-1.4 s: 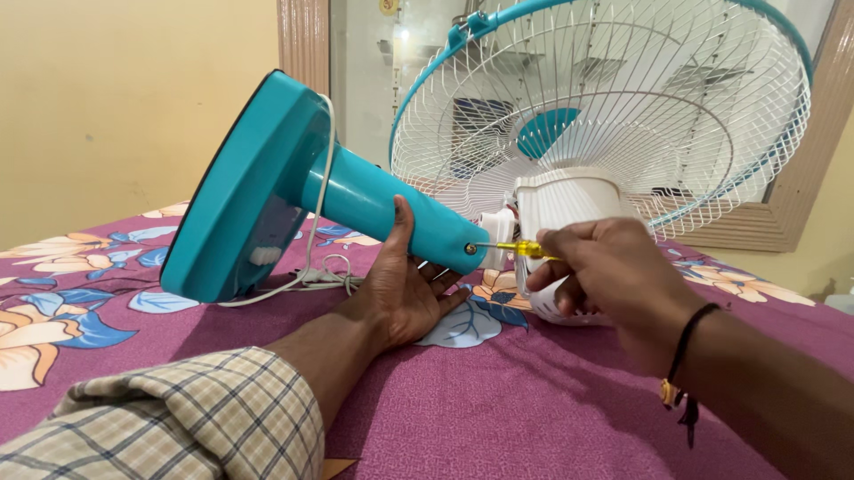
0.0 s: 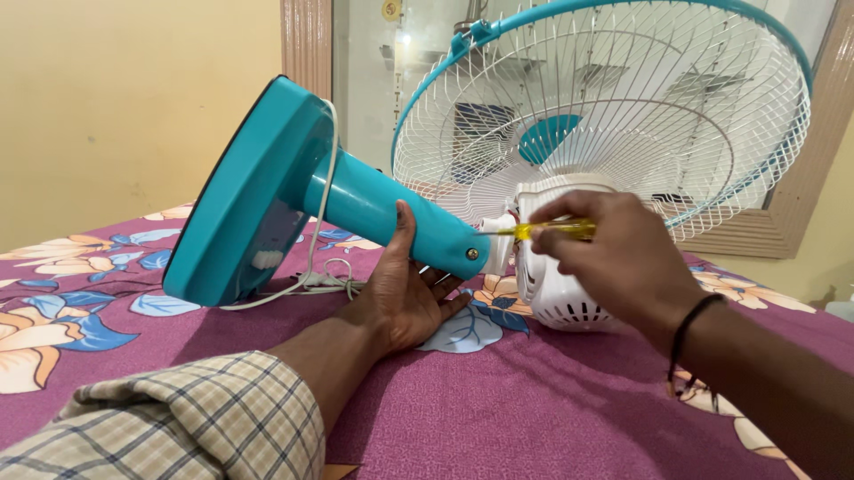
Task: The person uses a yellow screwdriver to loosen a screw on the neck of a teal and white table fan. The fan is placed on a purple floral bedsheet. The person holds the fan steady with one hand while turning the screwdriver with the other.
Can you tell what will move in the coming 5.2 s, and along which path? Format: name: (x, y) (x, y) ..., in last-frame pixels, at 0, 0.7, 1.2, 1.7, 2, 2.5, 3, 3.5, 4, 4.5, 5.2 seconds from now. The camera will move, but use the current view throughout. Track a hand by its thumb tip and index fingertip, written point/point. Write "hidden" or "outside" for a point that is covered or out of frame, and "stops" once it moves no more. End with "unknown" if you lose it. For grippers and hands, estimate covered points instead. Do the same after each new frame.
yellow screwdriver: (531, 232) (529, 269) (503, 250) (532, 236) (535, 270) (529, 271) (525, 256) (498, 251) (536, 251) (529, 276) (505, 252)
right hand: (539, 239)/(537, 231) (550, 260)/(535, 277) (519, 256)/(507, 246) (552, 249)/(540, 249) (559, 261)/(541, 279) (551, 261)/(534, 280) (533, 249)/(536, 256) (541, 255)/(510, 261) (566, 238)/(553, 254) (560, 270)/(531, 287) (538, 261)/(506, 254)

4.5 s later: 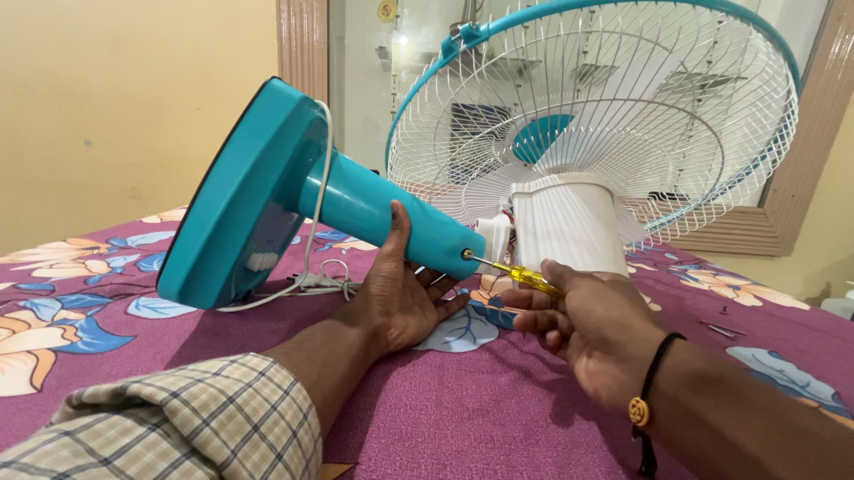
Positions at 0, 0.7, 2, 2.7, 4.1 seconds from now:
yellow screwdriver: (523, 275) (498, 251) (523, 271) (510, 247) (512, 252)
right hand: (553, 268)/(525, 285) (530, 260)/(500, 253) (551, 257)/(531, 280) (535, 256)/(518, 250) (518, 258)/(509, 249)

